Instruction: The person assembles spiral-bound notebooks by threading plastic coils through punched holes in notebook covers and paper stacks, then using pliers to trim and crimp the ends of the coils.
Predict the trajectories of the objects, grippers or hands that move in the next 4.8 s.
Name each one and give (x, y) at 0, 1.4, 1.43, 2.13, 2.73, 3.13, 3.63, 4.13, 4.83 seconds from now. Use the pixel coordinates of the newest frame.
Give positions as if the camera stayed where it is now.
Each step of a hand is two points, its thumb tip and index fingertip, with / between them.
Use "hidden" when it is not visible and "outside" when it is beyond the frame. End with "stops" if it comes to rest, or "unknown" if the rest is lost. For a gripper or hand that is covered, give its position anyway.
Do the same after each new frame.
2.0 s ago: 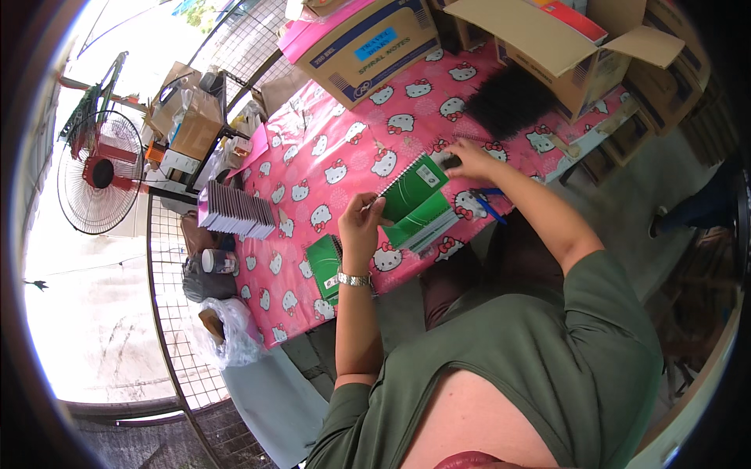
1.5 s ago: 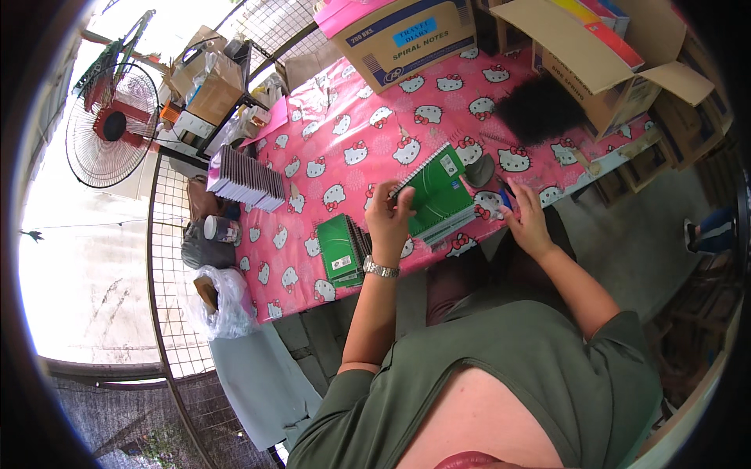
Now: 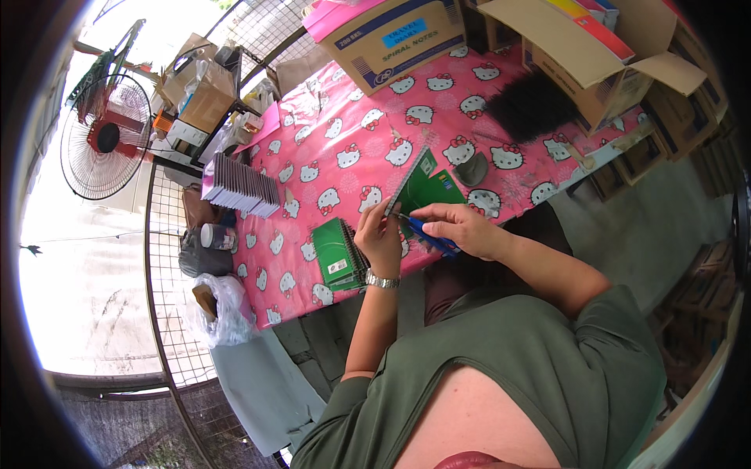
green notebook: (411, 185) (329, 251) stops
green notebook: (441, 191) (439, 194) (439, 194) (428, 192) (426, 189) (429, 188) (430, 190) (426, 192) (435, 193)
blue-handled pliers: (427, 233) hidden hidden (540, 192) stops
dark gray rubber pad: (472, 171) (472, 171) (472, 171) (472, 171) hidden hidden hidden (463, 168) (453, 171)
black spiral coil: (406, 179) (344, 244) stops
black spiral coil: hidden (479, 169) (477, 174) (476, 178) (469, 177) (470, 176) (474, 180) (486, 181) (463, 198)
left hand: (393, 207)/(388, 199) (437, 215)/(439, 204) (436, 215)/(439, 203) (444, 218)/(433, 203) (419, 195)/(422, 180) (433, 186)/(430, 176) (443, 193)/(442, 180) (436, 196)/(428, 182) (442, 200)/(430, 181)
right hand: (425, 236)/(412, 226) (485, 174)/(474, 167) (483, 180)/(472, 172) (473, 197)/(467, 179) (459, 182)/(448, 169) (459, 174)/(451, 168) (462, 190)/(453, 170) (464, 176)/(462, 160) (469, 181)/(440, 168)

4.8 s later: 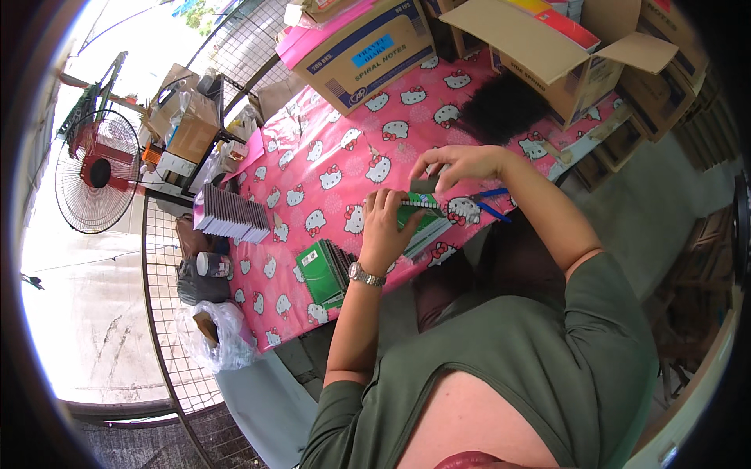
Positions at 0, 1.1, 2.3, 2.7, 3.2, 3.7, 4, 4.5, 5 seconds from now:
green notebook: (408, 209) (409, 211) (396, 195) (352, 227) (317, 273) stops
green notebook: (422, 225) (422, 225) (422, 225) (422, 225) (414, 212) (410, 211) (409, 211) (402, 209) (393, 215)
blue-handled pliers: (488, 203) (488, 203) (359, 242) (436, 200) (496, 197) stops
dark gray rubber pad: (425, 185) (397, 182) (446, 180) stops
black spiral coil: (439, 210) (421, 199) (388, 186) (352, 226) (332, 265) stops
black spiral coil: hidden hidden hidden hidden (472, 129) (463, 136) (463, 150) (452, 182) (450, 191)
left hand: (419, 214)/(405, 196) (389, 207)/(381, 195) (374, 221)/(373, 213) (331, 241)/(326, 228) (395, 229)/(388, 218) (422, 229)/(419, 220) (421, 229)/(420, 219) (397, 207)/(394, 194) (407, 212)/(402, 201)
right hand: (440, 193)/(413, 183) (409, 173)/(389, 177) (402, 242)/(388, 211) (449, 211)/(445, 188) (472, 139)/(473, 136) (470, 131)/(463, 122) (463, 163)/(457, 156) (438, 187)/(430, 179) (437, 197)/(430, 191)

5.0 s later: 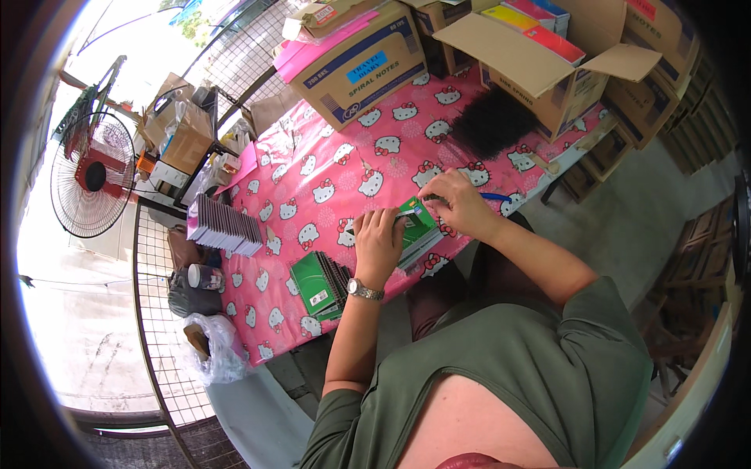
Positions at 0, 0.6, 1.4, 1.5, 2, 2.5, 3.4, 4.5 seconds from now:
green notebook: (388, 223) (388, 221) (399, 226) (403, 222) (407, 224) (406, 224) (393, 207) (395, 210)
blue-handled pliers: (495, 197) (495, 197) (495, 197) (495, 197) (495, 197) (495, 197) (495, 197) (383, 243)
dark gray rubber pad: (437, 200) (437, 200) (421, 202) (422, 198) (421, 200) (402, 199) (436, 193) (437, 190)
black spiral coil: (442, 200) (438, 205) (429, 224) (434, 220) (430, 217) (424, 216) (383, 201) (384, 202)
left hand: (401, 222)/(396, 211) (410, 223)/(407, 206) (407, 227)/(393, 215) (414, 226)/(400, 213) (418, 225)/(400, 209) (388, 226)/(381, 212) (368, 220)/(370, 218) (370, 233)/(367, 222)
right hand: (430, 206)/(423, 201) (427, 215)/(422, 204) (421, 197)/(413, 201) (429, 202)/(417, 208) (434, 201)/(412, 200) (411, 206)/(400, 205) (441, 205)/(441, 180) (396, 252)/(385, 231)

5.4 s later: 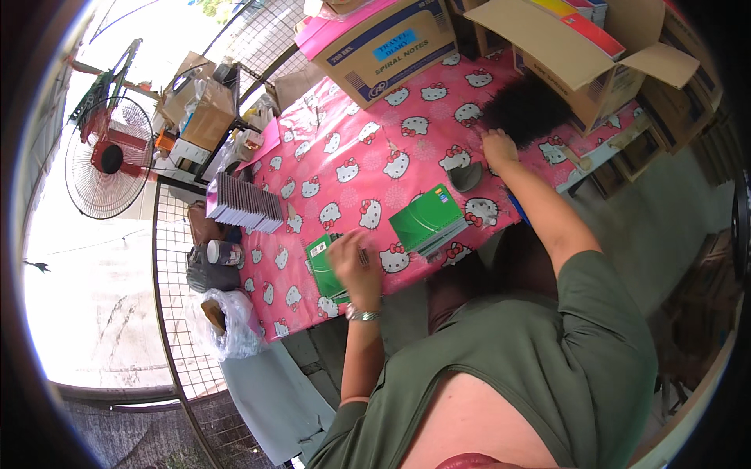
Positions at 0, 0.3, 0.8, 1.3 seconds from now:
black spiral coil: (485, 130) (483, 124) (469, 190) (467, 192)
left hand: (369, 247)/(362, 238) (442, 232)/(439, 220) (421, 208)/(418, 198) (432, 208)/(429, 195)
right hand: (485, 144)/(485, 137) (490, 129)/(486, 127) (459, 194)/(449, 186) (456, 203)/(448, 191)

